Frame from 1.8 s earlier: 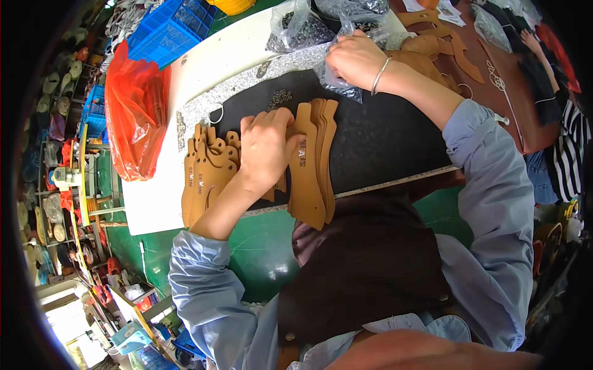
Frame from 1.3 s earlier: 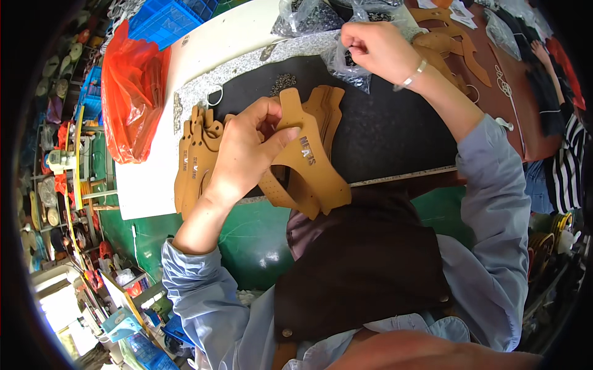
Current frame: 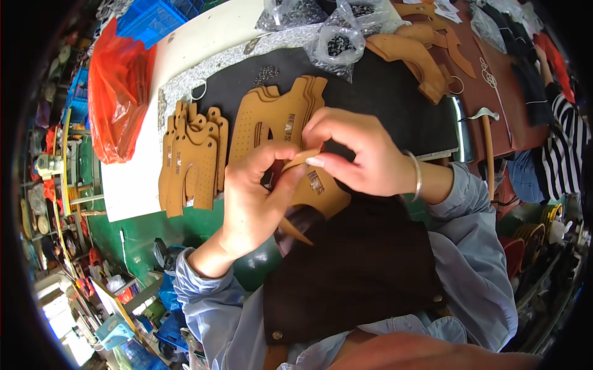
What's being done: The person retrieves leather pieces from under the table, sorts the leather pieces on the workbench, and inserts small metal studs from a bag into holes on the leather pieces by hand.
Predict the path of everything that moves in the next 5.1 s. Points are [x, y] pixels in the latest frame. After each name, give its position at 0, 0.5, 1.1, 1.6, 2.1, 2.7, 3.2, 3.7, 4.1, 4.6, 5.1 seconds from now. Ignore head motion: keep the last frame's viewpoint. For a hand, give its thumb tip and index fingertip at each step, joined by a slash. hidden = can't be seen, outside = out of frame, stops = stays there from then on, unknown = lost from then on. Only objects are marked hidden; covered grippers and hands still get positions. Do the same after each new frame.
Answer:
tan leather shoe upper piece: [311, 183] [300, 183] [278, 165] [297, 157] [298, 158] [299, 157] [296, 139] [318, 143] [322, 168] [315, 163] [323, 161]
small dark metal stud: hidden hidden hidden hidden hidden hidden hidden [341, 114] [342, 143] [337, 154] hidden
left hand: [298, 166]/[296, 153] [287, 171]/[286, 160] [251, 178]/[248, 154] [265, 171]/[262, 150] [265, 174]/[259, 153] [268, 176]/[266, 154] [259, 155]/[265, 133] [299, 156]/[308, 134] [321, 157]/[310, 152] [318, 162]/[307, 158] [325, 165]/[311, 163]
right hand: [314, 161]/[316, 151] [305, 167]/[315, 160] [298, 63]/[302, 55] [319, 55]/[323, 54] [317, 57]/[320, 54] [323, 45]/[324, 38] [327, 51]/[329, 46] [356, 115]/[363, 105] [351, 148]/[354, 138] [345, 157]/[350, 148] [345, 155]/[346, 142]

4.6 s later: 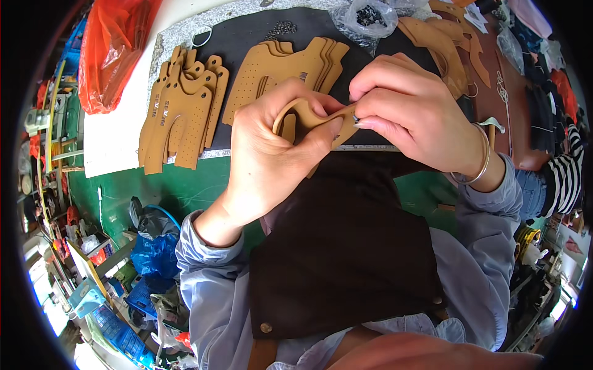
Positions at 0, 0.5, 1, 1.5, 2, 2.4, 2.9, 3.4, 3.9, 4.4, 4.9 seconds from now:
tan leather shoe upper piece: [329, 125] [337, 125] [333, 140] [338, 135] [328, 135] [312, 117] [310, 120] [309, 118] [324, 107] [328, 103] [367, 178]
small dark metal stud: [356, 119] hidden hidden hidden hidden [331, 77] [330, 85] [331, 81] [350, 75] [346, 78] hidden
left hand: [333, 125]/[323, 117] [341, 129]/[327, 123] [336, 142]/[331, 136] [337, 133]/[331, 120] [331, 128]/[322, 118] [284, 107]/[292, 96] [282, 113]/[286, 100] [284, 119]/[288, 100] [291, 100]/[294, 83] [298, 97]/[306, 83] [339, 179]/[358, 172]
right hand: [363, 125]/[373, 115] [364, 123]/[370, 108] [361, 133]/[373, 119] [361, 127]/[369, 112] [353, 121]/[364, 116] [376, 20]/[372, 15] [368, 22]/[366, 18] [372, 6]/[373, 5] [374, 41]/[370, 38] [375, 33]/[372, 28] [341, 96]/[342, 85]

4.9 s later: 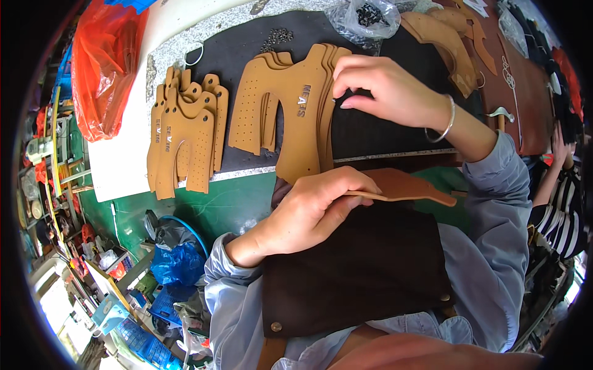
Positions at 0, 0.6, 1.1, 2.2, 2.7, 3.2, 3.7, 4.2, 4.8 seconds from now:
tan leather shoe upper piece: [380, 188] [340, 145] [364, 144] [177, 125] stops
tan leather shoe upper piece: [293, 91] [293, 91] [293, 91] [293, 91] [302, 109] [319, 142] [335, 138] [341, 150] [314, 148]
small dark metal stud: hidden hidden hidden hidden hidden hidden [354, 107] [351, 117] [319, 119]
left hand: [352, 196]/[371, 190] [330, 150]/[327, 128] [344, 156]/[343, 146] [290, 80]/[286, 61] [286, 91]/[275, 82] [306, 126]/[293, 118] [326, 117]/[316, 108] [329, 131]/[327, 116] [296, 141]/[294, 128]
right hand: [348, 106]/[347, 94] [366, 131]/[375, 130] [365, 137]/[372, 128] [359, 23]/[360, 21] [358, 24]/[361, 23] [372, 7]/[369, 4] [359, 113]/[366, 106] [353, 122]/[360, 106] [374, 15]/[377, 12]

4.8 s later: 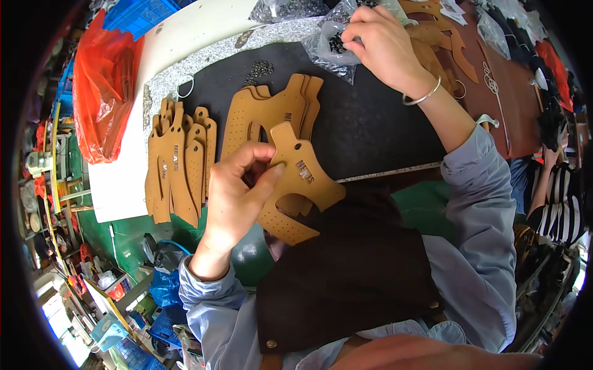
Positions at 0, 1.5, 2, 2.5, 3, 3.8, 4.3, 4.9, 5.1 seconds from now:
tan leather shoe upper piece: [295, 174] [316, 182] [311, 180] [297, 163] [304, 162] [308, 151] [316, 163] [306, 176] [197, 148]
small dark metal stud: [297, 146] [323, 150] [324, 137] [325, 127] [331, 128] [337, 124] hidden hidden hidden
left hand: [278, 168]/[275, 156] [293, 176]/[290, 165] [289, 174]/[288, 157] [273, 174]/[267, 157] [280, 172]/[276, 155] [282, 160]/[283, 148] [306, 174]/[301, 162] [283, 178]/[284, 173] [153, 143]/[160, 135]
right hand: [346, 41]/[348, 38] [307, 174]/[307, 154] [304, 160]/[306, 152] [352, 43]/[353, 41] [353, 34]/[351, 29] [342, 77]/[337, 73] [313, 149]/[317, 145] [298, 155]/[296, 138] [332, 51]/[326, 40]

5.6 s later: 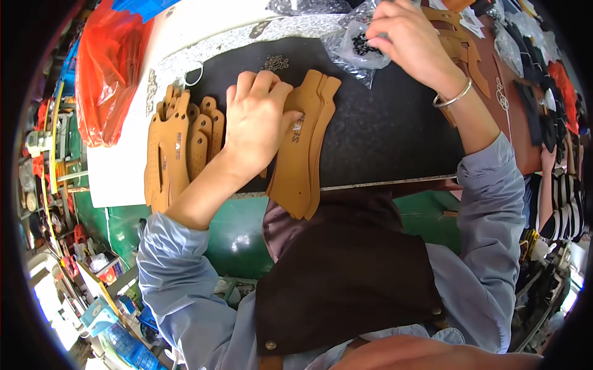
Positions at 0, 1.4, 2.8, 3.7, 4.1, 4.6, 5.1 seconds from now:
tan leather shoe upper piece: [295, 122] [310, 190] [318, 183] [310, 178] [314, 172] [323, 181] [309, 200]
small dark metal stud: hidden hidden [322, 158] [314, 155] [319, 141] hidden hidden
left hand: [290, 113]/[288, 88] [300, 192]/[283, 184] [310, 178]/[306, 165] [284, 183]/[281, 177] [289, 176]/[290, 166] [304, 182]/[308, 157] [278, 194]/[282, 177]
right hand: [375, 39]/[377, 38] [360, 47]/[364, 45] [327, 162]/[333, 153] [362, 47]/[361, 46] [366, 31]/[370, 30] [334, 144]/[347, 146] [296, 169]/[298, 159]

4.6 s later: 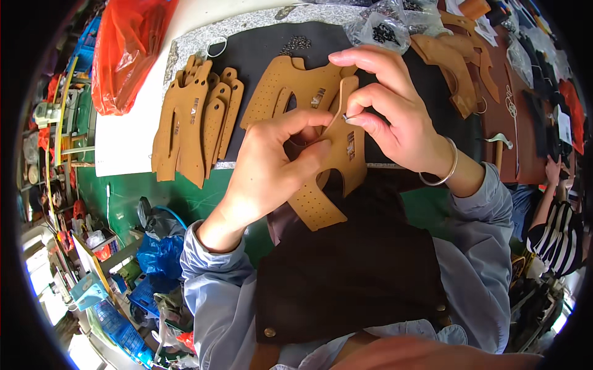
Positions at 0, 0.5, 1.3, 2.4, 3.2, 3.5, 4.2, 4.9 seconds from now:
tan leather shoe upper piece: [338, 148] [323, 168] [283, 165] [288, 201] [287, 161] [289, 159] [296, 163] [295, 160]
small dark metal stud: hidden hidden [274, 130] [283, 179] hidden hidden hidden hidden
left hand: [319, 148]/[325, 124] [291, 159]/[298, 142] [251, 163]/[261, 138] [260, 205]/[258, 186] [258, 163]/[259, 144] [257, 160]/[260, 141] [266, 164]/[269, 143] [267, 158]/[268, 138]
right hand: [352, 112]/[365, 112] [314, 131]/[317, 121] [488, 130]/[475, 127] [406, 141]/[405, 126] [361, 38]/[358, 37] [359, 36]/[357, 34] [354, 36]/[352, 34] [359, 35]/[358, 35]

